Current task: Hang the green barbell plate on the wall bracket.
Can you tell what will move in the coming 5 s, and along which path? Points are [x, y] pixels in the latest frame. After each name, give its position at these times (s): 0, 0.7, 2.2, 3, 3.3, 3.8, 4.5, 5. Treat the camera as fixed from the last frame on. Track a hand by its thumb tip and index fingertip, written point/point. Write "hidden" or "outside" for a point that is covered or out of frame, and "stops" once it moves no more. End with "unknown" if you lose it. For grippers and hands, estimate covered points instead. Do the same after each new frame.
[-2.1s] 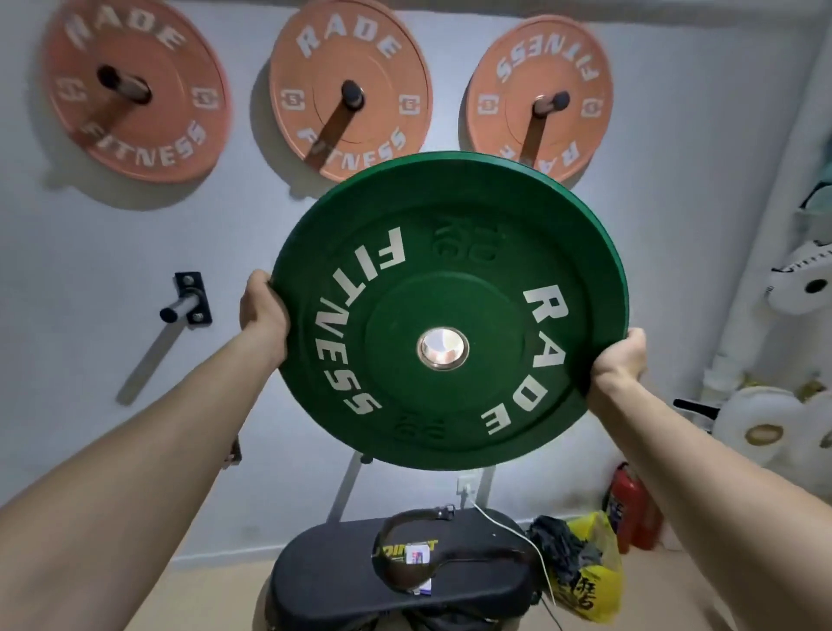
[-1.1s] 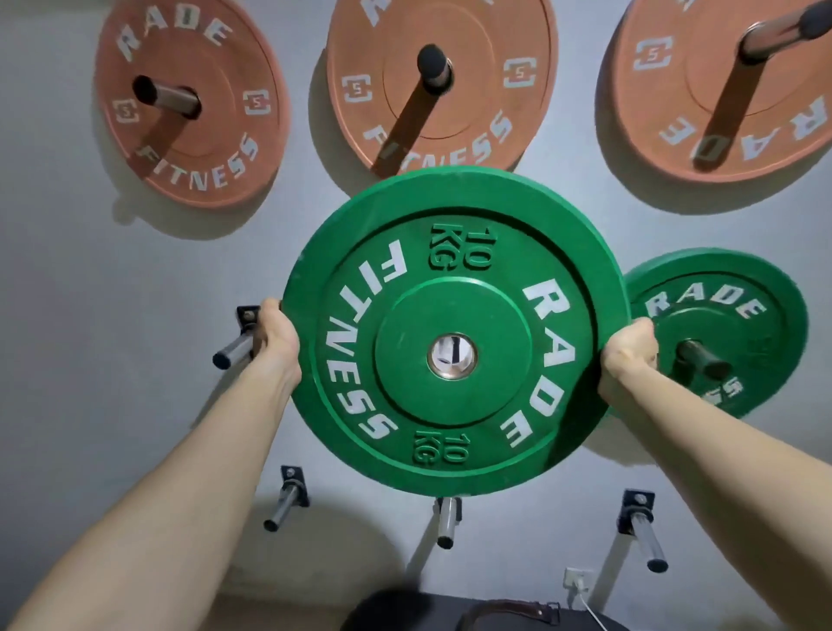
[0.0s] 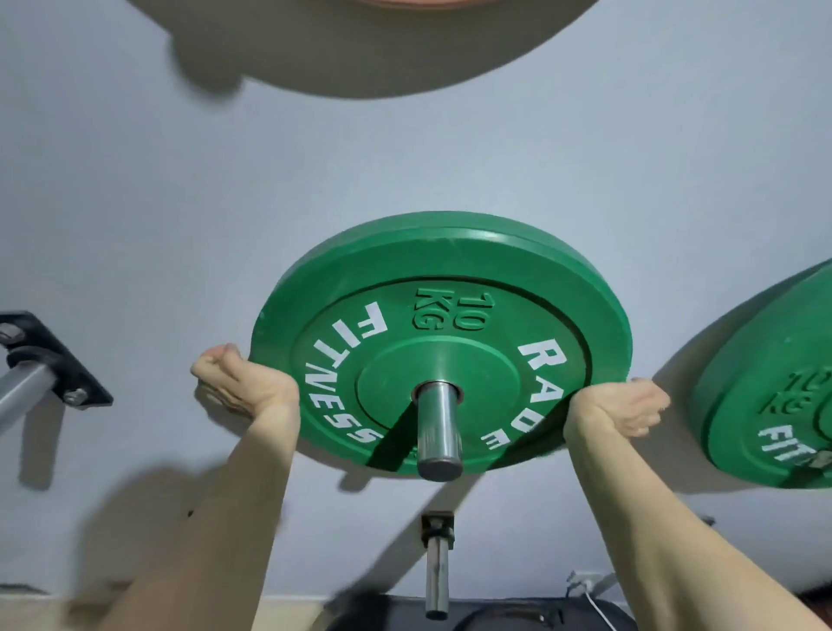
green 10 kg barbell plate: [439, 358] [438, 354] [432, 375] [436, 366] [436, 365] [438, 365] [437, 357] [438, 357]
left hand: [225, 352]/[226, 353] [238, 372]/[256, 361] [296, 370]/[249, 332] [292, 358]/[257, 338] [288, 367]/[254, 348] [291, 351]/[256, 331] [351, 347]/[343, 386] [352, 347]/[338, 383]
right hand: [630, 405]/[632, 398] [620, 377]/[604, 388] [532, 253]/[555, 232] [562, 332]/[620, 333] [561, 328]/[623, 324] [569, 344]/[622, 343] [512, 340]/[516, 389] [519, 345]/[519, 392]

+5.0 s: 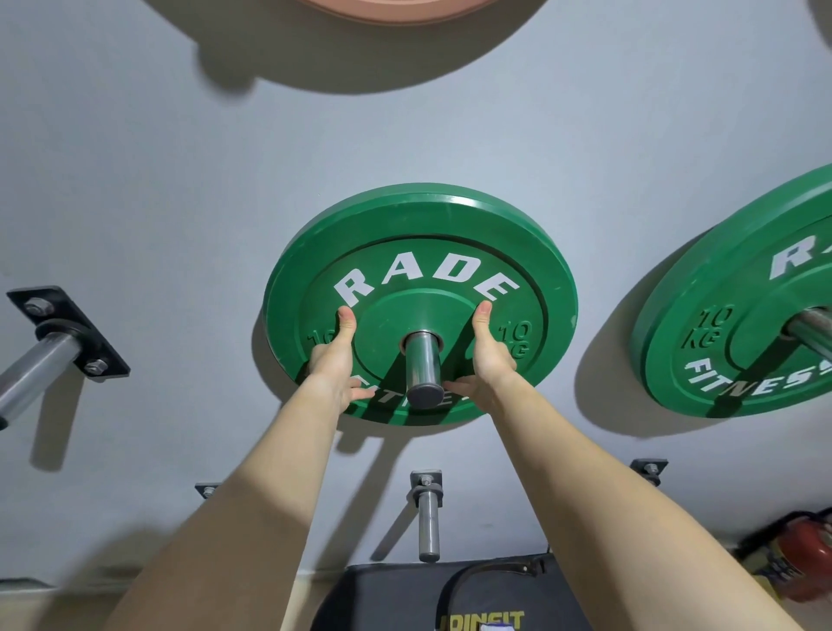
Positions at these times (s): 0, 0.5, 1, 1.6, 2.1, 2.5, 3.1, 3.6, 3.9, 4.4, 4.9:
left hand: [348, 305]/[336, 343] [333, 344]/[314, 361] [395, 424]/[318, 403] unknown
right hand: [486, 293]/[492, 346] [493, 336]/[509, 359] [620, 437]/[651, 457] unknown

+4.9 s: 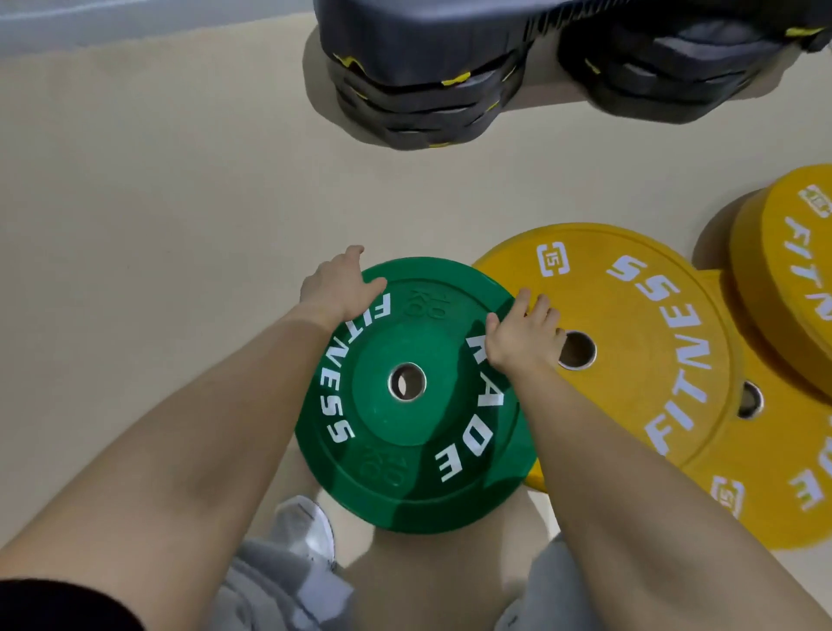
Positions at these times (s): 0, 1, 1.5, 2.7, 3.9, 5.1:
green 10 kg barbell plate: [413, 390] [402, 400] [394, 375] [401, 238] hidden hidden
left hand: [380, 277]/[357, 244] [344, 251]/[338, 273] [230, 188]/[247, 224] [200, 187]/[234, 199] unknown
right hand: [493, 314]/[529, 290] [493, 310]/[520, 317] [512, 276]/[547, 338] [587, 167]/[573, 205] unknown

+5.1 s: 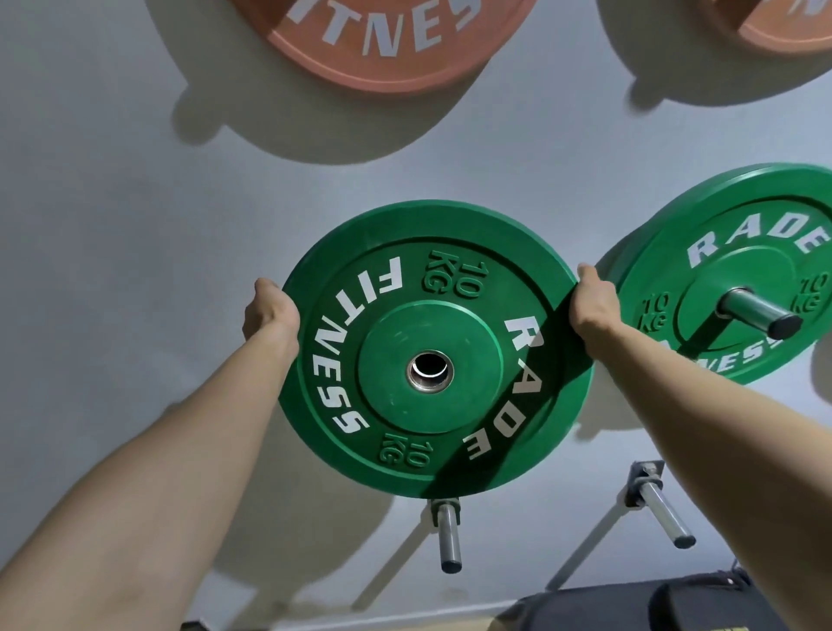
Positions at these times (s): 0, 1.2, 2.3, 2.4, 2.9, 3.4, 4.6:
green 10 kg barbell plate: [433, 356] [431, 309] stops
left hand: [264, 296]/[286, 307] [314, 237]/[308, 247] [374, 245]/[361, 210] [362, 256]/[342, 223] [334, 299]/[301, 267] [351, 269]/[323, 236] [322, 319]/[296, 293]
right hand: [586, 268]/[568, 296] [569, 305]/[558, 310] [546, 264]/[544, 276] [551, 277]/[557, 289] [529, 278]/[544, 289] [517, 252]/[528, 236] [516, 309]/[551, 309]

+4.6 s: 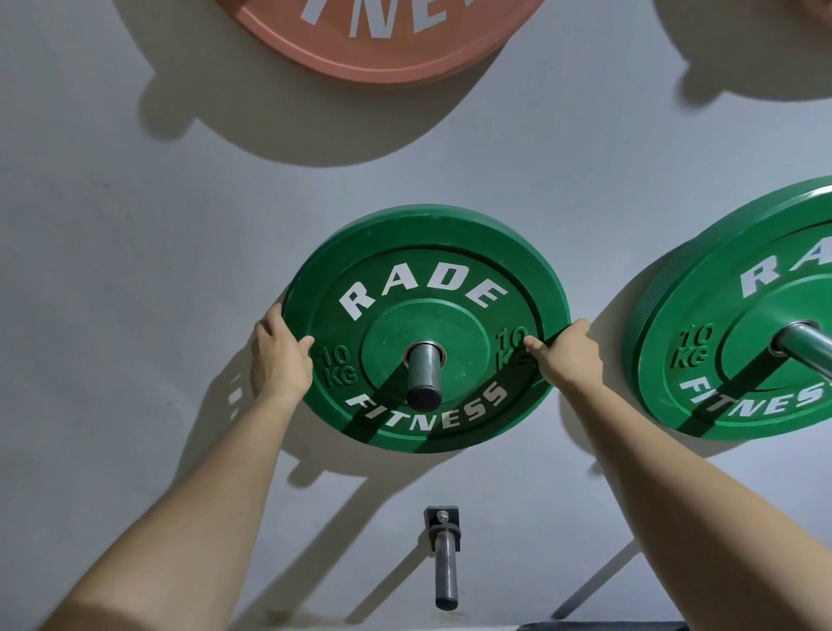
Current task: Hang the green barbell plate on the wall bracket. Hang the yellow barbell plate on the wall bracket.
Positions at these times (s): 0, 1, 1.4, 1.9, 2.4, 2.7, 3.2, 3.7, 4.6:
left hand: [307, 341]/[278, 311] [342, 343]/[271, 339] [364, 361]/[303, 317] [394, 574]/[318, 442] unknown
right hand: [529, 337]/[570, 338] [499, 348]/[519, 373] [520, 353]/[550, 360] [624, 488]/[672, 400] unknown

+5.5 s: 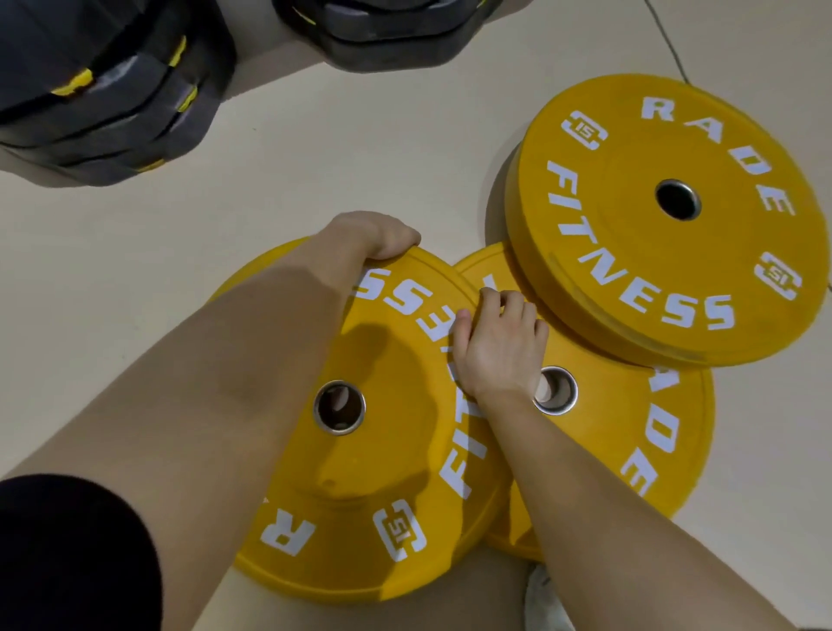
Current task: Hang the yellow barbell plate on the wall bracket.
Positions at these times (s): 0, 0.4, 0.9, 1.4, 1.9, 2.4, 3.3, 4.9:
yellow 15 kg barbell plate: [348, 410] [337, 436] [280, 581] outside hidden outside [25, 404] hidden
left hand: [412, 237]/[395, 259] [363, 232]/[350, 247] [290, 258]/[276, 274] outside outside outside outside/[2, 369] unknown
right hand: [468, 312]/[490, 304] [448, 297]/[493, 273] [396, 358]/[429, 328] [205, 423]/[289, 433] outside/[107, 314] [151, 41]/[194, 100] [297, 116]/[334, 205] unknown

